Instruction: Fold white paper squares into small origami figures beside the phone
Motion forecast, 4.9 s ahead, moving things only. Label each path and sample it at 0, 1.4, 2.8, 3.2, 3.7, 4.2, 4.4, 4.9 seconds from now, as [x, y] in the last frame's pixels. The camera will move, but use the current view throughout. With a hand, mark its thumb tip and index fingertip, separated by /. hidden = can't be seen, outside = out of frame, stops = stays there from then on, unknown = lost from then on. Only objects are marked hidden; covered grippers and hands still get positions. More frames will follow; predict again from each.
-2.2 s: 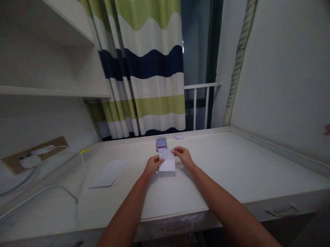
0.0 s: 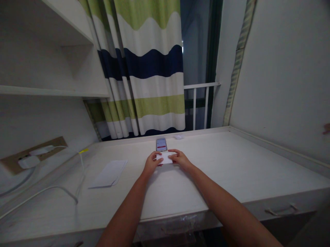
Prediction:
white paper sheet: [166, 158] [163, 162] [165, 161] [166, 163] [166, 163] [167, 165] stops
left hand: [165, 159]/[161, 155] [163, 157]/[162, 159] [164, 158]/[162, 159] [165, 159]/[163, 161] [164, 157]/[163, 160] [166, 159]/[165, 162] stops
right hand: [169, 157]/[167, 153] [166, 160]/[169, 159] stops

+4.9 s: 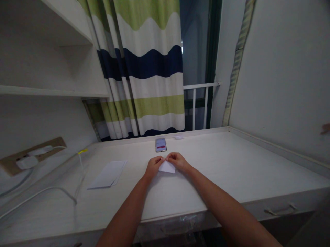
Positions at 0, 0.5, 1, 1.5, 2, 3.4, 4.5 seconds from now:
white paper sheet: [167, 167] [165, 160] [166, 158] [165, 158] [165, 163] [164, 165] [161, 167]
left hand: [165, 159]/[164, 164] [161, 156]/[162, 159] [163, 159]/[162, 156] [164, 157]/[163, 157] [165, 159]/[164, 157] [162, 157]/[161, 158] [160, 156]/[159, 158]
right hand: [165, 159]/[167, 160] [170, 153]/[171, 156] [171, 151]/[167, 152] [168, 155]/[166, 153] [169, 156]/[167, 155] [165, 161]/[166, 161] [164, 160]/[160, 158]

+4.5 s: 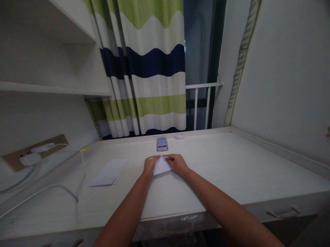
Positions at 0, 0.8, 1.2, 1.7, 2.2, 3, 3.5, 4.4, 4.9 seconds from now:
white paper sheet: [162, 166] [159, 166] [162, 164] [163, 158] [165, 159] [165, 159] [165, 158] [163, 156] [167, 160]
left hand: [161, 155]/[161, 157] [160, 155]/[159, 156] [162, 153]/[160, 153] [168, 159]/[165, 156] [168, 161]/[166, 157] [168, 162]/[167, 157] [167, 160]/[166, 156] [164, 157]/[162, 154] [168, 161]/[167, 157]
right hand: [165, 159]/[161, 157] [165, 165]/[160, 159] [165, 161]/[164, 154] [166, 157]/[167, 155] stops

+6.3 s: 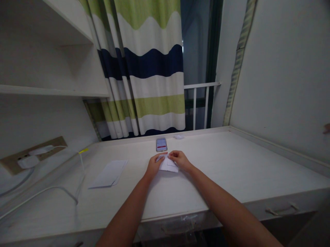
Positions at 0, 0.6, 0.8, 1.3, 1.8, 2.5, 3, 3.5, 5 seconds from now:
left hand: [166, 157]/[167, 153] [166, 158]/[168, 158] [169, 162]/[170, 164] [170, 166]/[171, 166] [170, 167]/[172, 165] [171, 166]/[171, 167] [171, 166]/[171, 168] [172, 167]/[171, 169] [170, 160]/[171, 167]

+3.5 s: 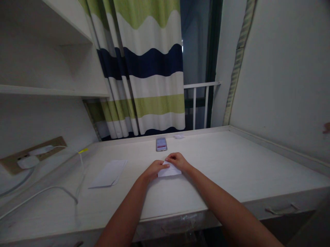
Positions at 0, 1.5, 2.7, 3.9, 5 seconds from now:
white paper sheet: [170, 169] [171, 166] [169, 166] [164, 162] [168, 158]
left hand: [171, 167]/[170, 169] [170, 160]/[171, 166] [170, 164]/[168, 165] [165, 158]/[163, 158] [166, 158]/[166, 158]
right hand: [165, 160]/[166, 163] [167, 157]/[168, 159] [166, 157]/[166, 159] [166, 161]/[165, 159] [169, 152]/[171, 157]

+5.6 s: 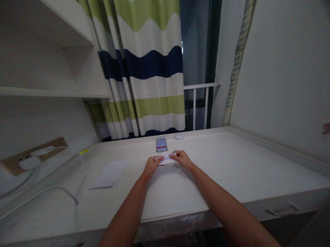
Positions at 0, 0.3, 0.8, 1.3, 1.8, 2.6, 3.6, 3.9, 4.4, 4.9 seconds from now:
left hand: [164, 157]/[166, 159] [164, 157]/[166, 159] [164, 155]/[164, 155] [162, 153]/[161, 148] [162, 156]/[164, 155] [166, 159]/[164, 157] [163, 157]/[162, 155] stops
right hand: [169, 155]/[171, 159] [169, 155]/[169, 159] [169, 155]/[167, 154] [170, 154]/[167, 151] [172, 153]/[170, 153] [168, 157]/[167, 157] [170, 156]/[170, 154] stops

